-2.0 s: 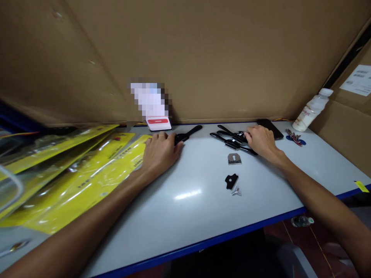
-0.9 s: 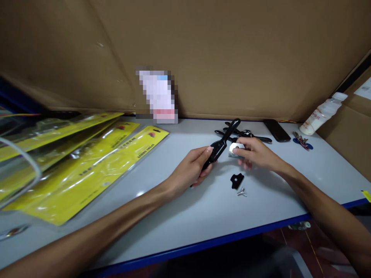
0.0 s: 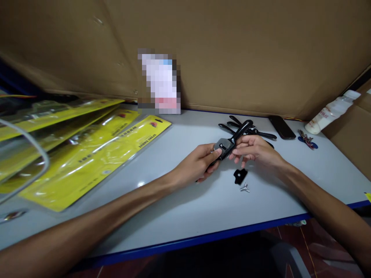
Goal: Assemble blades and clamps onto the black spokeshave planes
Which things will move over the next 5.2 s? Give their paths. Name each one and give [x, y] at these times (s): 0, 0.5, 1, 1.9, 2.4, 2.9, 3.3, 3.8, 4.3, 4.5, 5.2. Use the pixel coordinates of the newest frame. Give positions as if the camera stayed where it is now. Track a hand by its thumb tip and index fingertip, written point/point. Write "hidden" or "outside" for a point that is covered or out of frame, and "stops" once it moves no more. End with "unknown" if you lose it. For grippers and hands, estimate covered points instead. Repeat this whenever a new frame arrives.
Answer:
black spokeshave body: [225, 148] [221, 145] [223, 146] [228, 158] [229, 156] [228, 155] [227, 157] [226, 158] stops
black clamp plate: [240, 176] [239, 176] [240, 168] [227, 156] [228, 153] [227, 152] [227, 154] [225, 155] [225, 157] [225, 157] [226, 159]
silver thumb screw: [245, 188] [245, 188] [245, 188] [245, 188] [245, 188] [245, 186] [233, 151] [224, 152] hidden hidden hidden
left hand: [225, 150]/[223, 160] [221, 147]/[213, 156] [222, 148]/[213, 158] [227, 151]/[220, 166] [225, 157]/[217, 165] [223, 156]/[215, 164] [225, 156]/[218, 165] [226, 156]/[218, 165] [225, 161]/[222, 162] [227, 162]/[226, 163] [225, 159]/[226, 163]
right hand: [232, 152]/[237, 151] [245, 176]/[237, 172] [241, 168]/[247, 166] [230, 150]/[233, 153] [242, 146]/[247, 150] [248, 187]/[249, 191] [235, 152]/[233, 152] [235, 150]/[224, 154] [232, 153]/[223, 157] stops

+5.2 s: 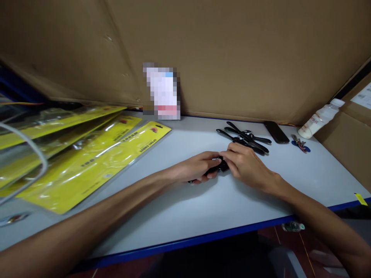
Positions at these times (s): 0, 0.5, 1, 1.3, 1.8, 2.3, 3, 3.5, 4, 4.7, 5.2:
right hand: [228, 158]/[221, 162] [226, 156]/[224, 159] [224, 156]/[222, 161] [228, 154]/[220, 157] [234, 156]/[225, 160] [234, 159]/[226, 165] [234, 161]/[224, 165] [234, 161]/[226, 166] [234, 154]/[227, 157] [226, 157]/[232, 163] [224, 161]/[228, 166]

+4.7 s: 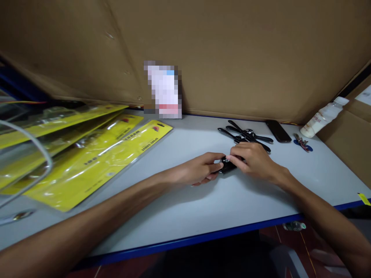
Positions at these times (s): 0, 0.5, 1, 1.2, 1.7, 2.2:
black spokeshave body: [228, 165] [224, 168] [227, 164] [228, 166] [225, 168] [222, 152]
black clamp plate: [227, 163] [223, 166] [226, 162] [227, 163] [225, 165] [222, 150]
silver thumb screw: [227, 160] [226, 160] [225, 160] [226, 162] [225, 165] [223, 148]
left hand: [225, 165]/[226, 169] [225, 167]/[226, 172] [226, 165]/[228, 168] [228, 168]/[231, 171] [228, 169]/[231, 170] [210, 152]/[217, 147]
right hand: [228, 155]/[234, 162] [226, 160]/[230, 164] [236, 150]/[244, 160] [232, 161]/[244, 168] [230, 167]/[239, 173] [231, 154]/[231, 151]

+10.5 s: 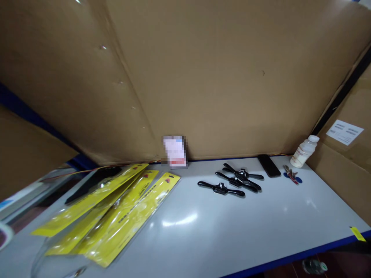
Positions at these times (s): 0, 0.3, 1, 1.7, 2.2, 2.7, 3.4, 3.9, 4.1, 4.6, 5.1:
black spokeshave body: [220, 189] [220, 189] [220, 189] [223, 212] [223, 209] [223, 209] [220, 211] stops
black clamp plate: [220, 188] [220, 188] [220, 188] [223, 211] [222, 208] stops
silver thumb screw: [221, 185] [221, 185] [221, 185] [224, 206] [223, 202] [222, 203] [218, 203] [218, 203] [218, 202] [218, 202] [220, 201]

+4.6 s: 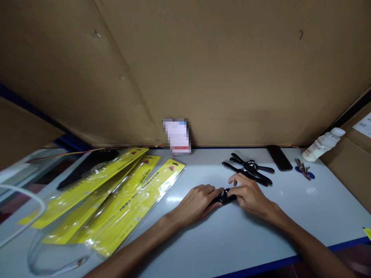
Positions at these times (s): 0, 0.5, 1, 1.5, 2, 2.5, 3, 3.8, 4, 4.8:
black spokeshave body: [224, 198] [226, 197] [222, 198] [222, 197] [220, 198] [219, 198] [224, 197] [219, 186] [204, 167] [205, 166]
slotted steel blade: hidden hidden hidden hidden hidden hidden [238, 189] [268, 172] [255, 203] [255, 203]
black clamp plate: [224, 196] [225, 196] [221, 196] [221, 195] [218, 197] [218, 196] [228, 191] [255, 161] [237, 182] [228, 194]
silver thumb screw: [224, 193] [228, 192] [224, 192] [224, 191] hidden hidden hidden hidden [230, 183] [230, 183]
left hand: [221, 203]/[224, 194] [220, 203]/[223, 193] [218, 202]/[220, 192] [218, 202]/[221, 191] [218, 202]/[220, 192] [218, 202]/[216, 196] [218, 202]/[215, 198] [210, 192]/[203, 193] [197, 176]/[192, 177] [200, 177]/[199, 170]
right hand: [237, 190]/[228, 198] [230, 189]/[227, 190] [227, 192]/[224, 194] [224, 193]/[227, 192] [222, 193]/[224, 193] [227, 196]/[223, 197] [228, 189]/[226, 184] [254, 160]/[254, 167] [239, 186]/[245, 191] [254, 179]/[250, 181]

